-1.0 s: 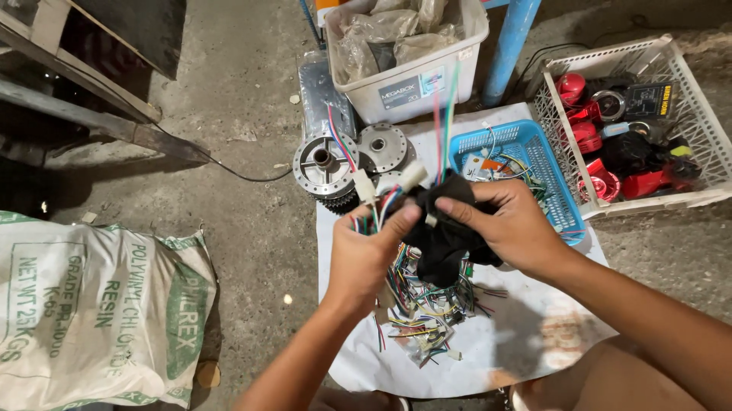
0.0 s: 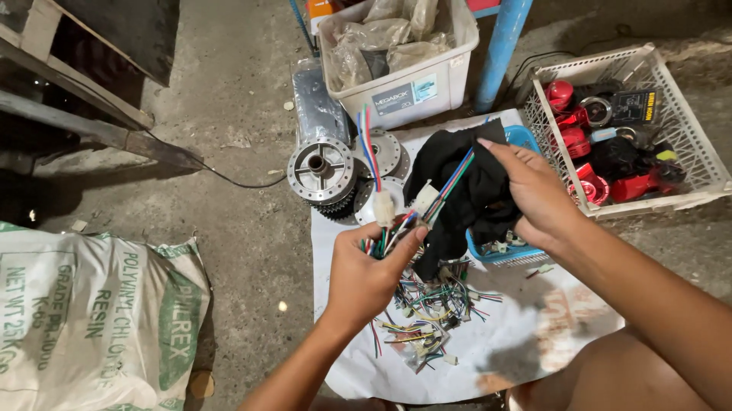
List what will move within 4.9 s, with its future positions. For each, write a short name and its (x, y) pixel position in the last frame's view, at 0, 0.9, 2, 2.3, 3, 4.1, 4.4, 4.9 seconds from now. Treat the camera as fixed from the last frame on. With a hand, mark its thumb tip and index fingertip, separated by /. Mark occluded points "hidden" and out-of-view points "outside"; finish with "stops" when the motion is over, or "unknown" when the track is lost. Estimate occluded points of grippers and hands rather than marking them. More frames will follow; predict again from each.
bundle of colored wires with white connectors: (398, 224) (387, 219) (398, 226) (386, 225) (375, 216) (337, 204) (347, 211) (353, 210)
black cloth: (463, 194) (459, 212) (480, 192) (440, 255) (421, 275) (439, 262) (432, 283) (429, 280)
left hand: (428, 231)/(419, 247) (421, 223)/(404, 256) (437, 235)/(428, 234) (430, 230)/(416, 230) (410, 212)/(399, 242) (353, 196)/(379, 193) (363, 203)/(390, 204) (370, 202)/(393, 209)
right hand: (485, 147)/(480, 157) (458, 177)/(465, 191) (493, 143)/(490, 164) (423, 218)/(425, 233) (409, 258)/(421, 280) (448, 205)/(446, 253) (437, 236)/(434, 269) (426, 244)/(426, 264)

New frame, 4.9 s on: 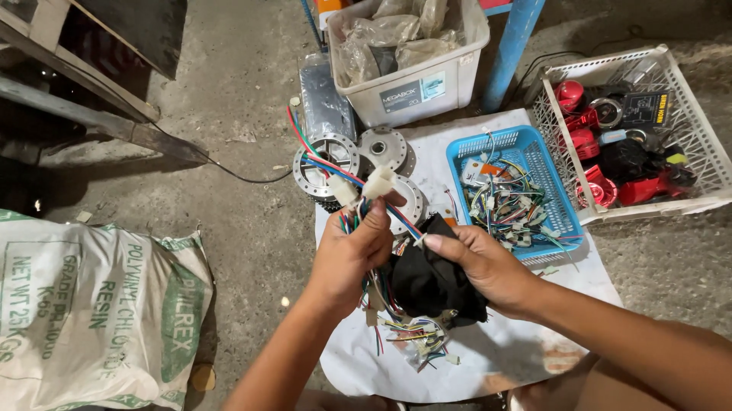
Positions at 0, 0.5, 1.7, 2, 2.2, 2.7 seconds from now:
bundle of colored wires with white connectors: (360, 205) (350, 201) (392, 221) (383, 216) (393, 221) (403, 226)
black cloth: (435, 277) (445, 241) (449, 233) (447, 233) (450, 239) (472, 202)
left hand: (378, 198)/(401, 205) (367, 191)/(378, 218) (433, 226)/(422, 226) (425, 222)/(415, 222) (439, 229)/(426, 226) (446, 227)/(435, 240)
right hand: (432, 241)/(432, 262) (446, 214)/(443, 222) (452, 200)/(448, 212) (448, 220)/(440, 218) (445, 217)/(446, 220) (487, 169)/(486, 173)

